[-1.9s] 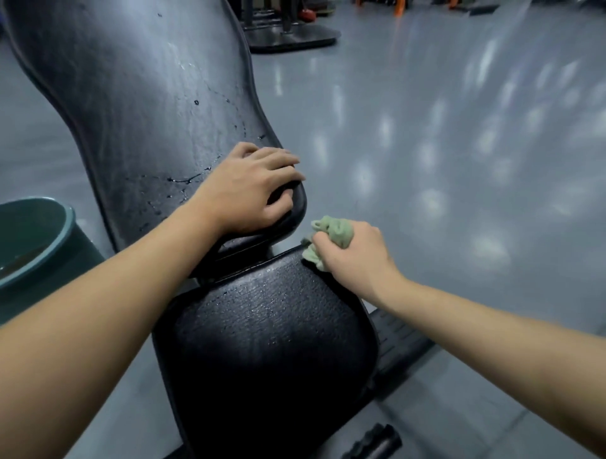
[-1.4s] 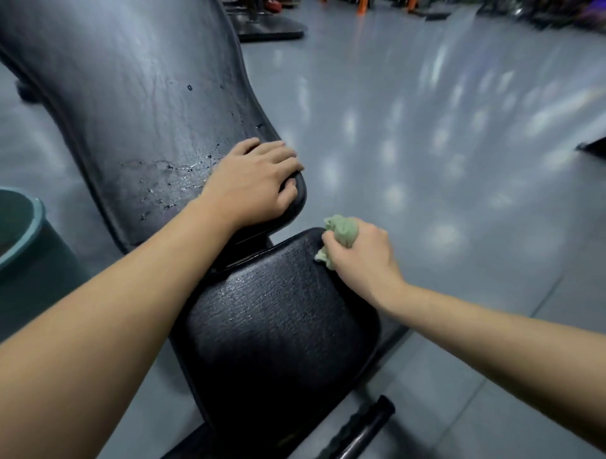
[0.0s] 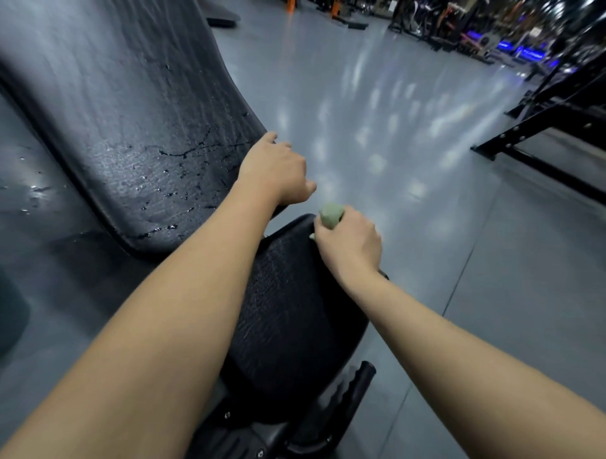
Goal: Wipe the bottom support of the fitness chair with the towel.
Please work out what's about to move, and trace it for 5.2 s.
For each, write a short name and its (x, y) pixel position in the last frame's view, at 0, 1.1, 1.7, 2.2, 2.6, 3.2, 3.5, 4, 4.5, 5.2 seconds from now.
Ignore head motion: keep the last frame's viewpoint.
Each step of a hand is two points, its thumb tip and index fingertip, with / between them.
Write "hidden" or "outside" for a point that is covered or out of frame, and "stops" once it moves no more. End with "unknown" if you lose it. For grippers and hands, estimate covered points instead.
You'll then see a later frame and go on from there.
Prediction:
light green towel: (330, 215) (367, 259) (361, 258) (338, 225) (344, 246) (352, 272) (325, 213) (378, 306) (365, 332) (366, 339)
left hand: (307, 174)/(288, 182) (307, 173)/(287, 183) (305, 175)/(285, 185) (304, 176)/(288, 184) (303, 177)/(288, 185) (304, 176)/(288, 183) (304, 175)/(289, 183) (311, 186)/(290, 186) (358, 239)/(334, 244) (356, 241)/(330, 239)
right hand: (321, 213)/(331, 225) (356, 253)/(359, 277) (353, 254)/(355, 272) (331, 222)/(332, 236) (335, 242)/(346, 255) (345, 270)/(351, 258) (315, 211)/(324, 226) (368, 304)/(363, 306) (366, 335)/(371, 312) (351, 332)/(363, 348)

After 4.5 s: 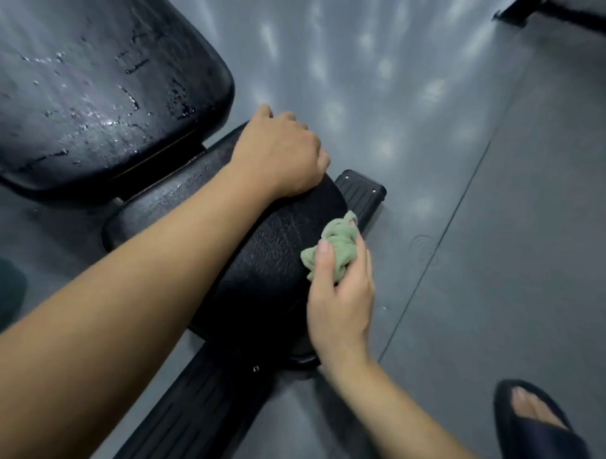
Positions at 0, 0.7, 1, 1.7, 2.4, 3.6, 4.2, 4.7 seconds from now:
light green towel: (335, 244) (332, 251) (348, 230) (340, 273) (342, 265) (330, 269) (269, 333) (333, 258)
left hand: (322, 140)/(298, 153) (319, 142)/(293, 148) (320, 144)/(292, 147) (321, 146)/(293, 148) (319, 148)/(294, 151) (319, 151)/(296, 153) stops
right hand: (331, 246)/(345, 222) (312, 245)/(333, 261) (342, 218)/(354, 231) (362, 213)/(342, 226) (371, 197)/(354, 210) (360, 228)/(357, 241) (296, 296)/(298, 313) (361, 226)/(350, 237)

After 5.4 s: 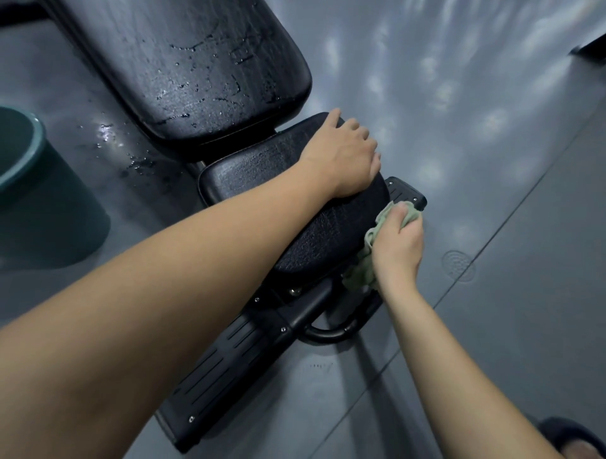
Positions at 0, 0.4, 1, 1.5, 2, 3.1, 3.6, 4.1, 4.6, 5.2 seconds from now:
light green towel: (375, 241) (288, 308) (354, 258) (368, 236) (377, 162) (134, 177) (175, 156) (207, 186) (239, 239) (213, 197)
left hand: (375, 151)/(354, 152) (375, 151)/(353, 152) (375, 153)/(355, 153) (374, 154)/(354, 152) (355, 113)/(359, 113) (151, 177)/(83, 144) (190, 140)/(166, 149) (248, 180)/(225, 188) (270, 254)/(255, 255) (246, 213)/(225, 207)
right hand: (406, 204)/(393, 215) (319, 270)/(311, 289) (383, 234)/(377, 247) (394, 214)/(390, 228) (385, 105)/(393, 118) (220, 157)/(225, 154) (239, 148)/(240, 147) (242, 154)/(241, 151) (247, 158)/(239, 145) (247, 159)/(239, 144)

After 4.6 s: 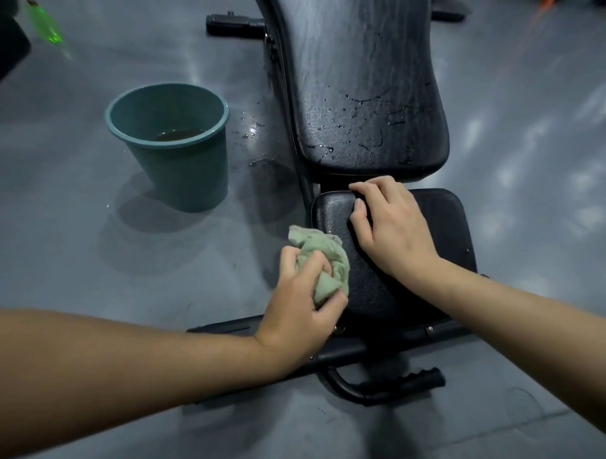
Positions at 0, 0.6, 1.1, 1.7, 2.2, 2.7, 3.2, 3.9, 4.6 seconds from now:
light green towel: (324, 260) (321, 218) (317, 182) (323, 262) (320, 192) (329, 184) (323, 268) (323, 270) (324, 282)
left hand: (341, 286)/(329, 280) (340, 243)/(326, 230) (328, 181)/(311, 177) (342, 264)/(322, 257) (338, 191)/(318, 188) (347, 197)/(331, 185) (350, 288)/(335, 282) (351, 298)/(335, 287) (353, 311)/(336, 302)

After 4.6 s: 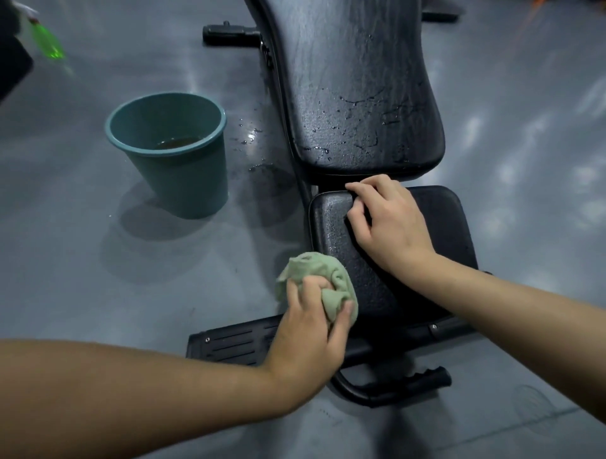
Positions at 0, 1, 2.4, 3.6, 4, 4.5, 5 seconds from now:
light green towel: (323, 281) (334, 174) (374, 195) (403, 177) outside hidden hidden
left hand: (354, 310)/(335, 300) (351, 194)/(336, 180) (364, 224)/(363, 200) (386, 184)/(398, 173) outside unknown
right hand: (359, 200)/(353, 186) (359, 202)/(355, 191) (408, 230)/(407, 203) (437, 232)/(409, 202) (316, 29)/(308, 38) unknown

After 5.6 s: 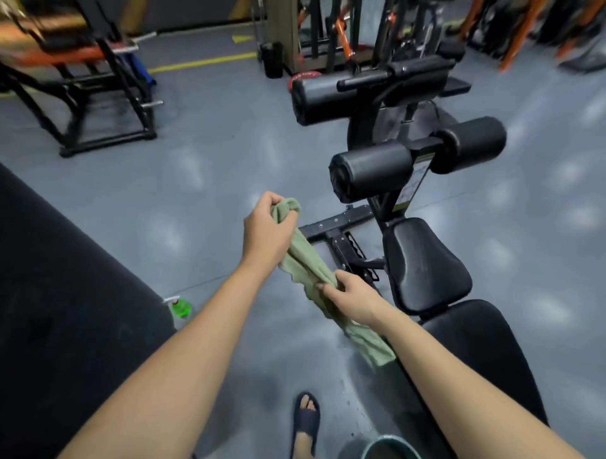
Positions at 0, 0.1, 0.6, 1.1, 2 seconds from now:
light green towel: (314, 273) (302, 227) (324, 124) (324, 79) (368, 87)
left hand: (292, 212)/(285, 213) (281, 176)/(275, 174) (324, 89)/(329, 92) (358, 59)/(345, 70) (370, 63)/(366, 69)
right hand: (318, 283)/(330, 293) (314, 238)/(324, 250) (324, 101)/(321, 98) (345, 65)/(360, 68) (375, 86)/(374, 84)

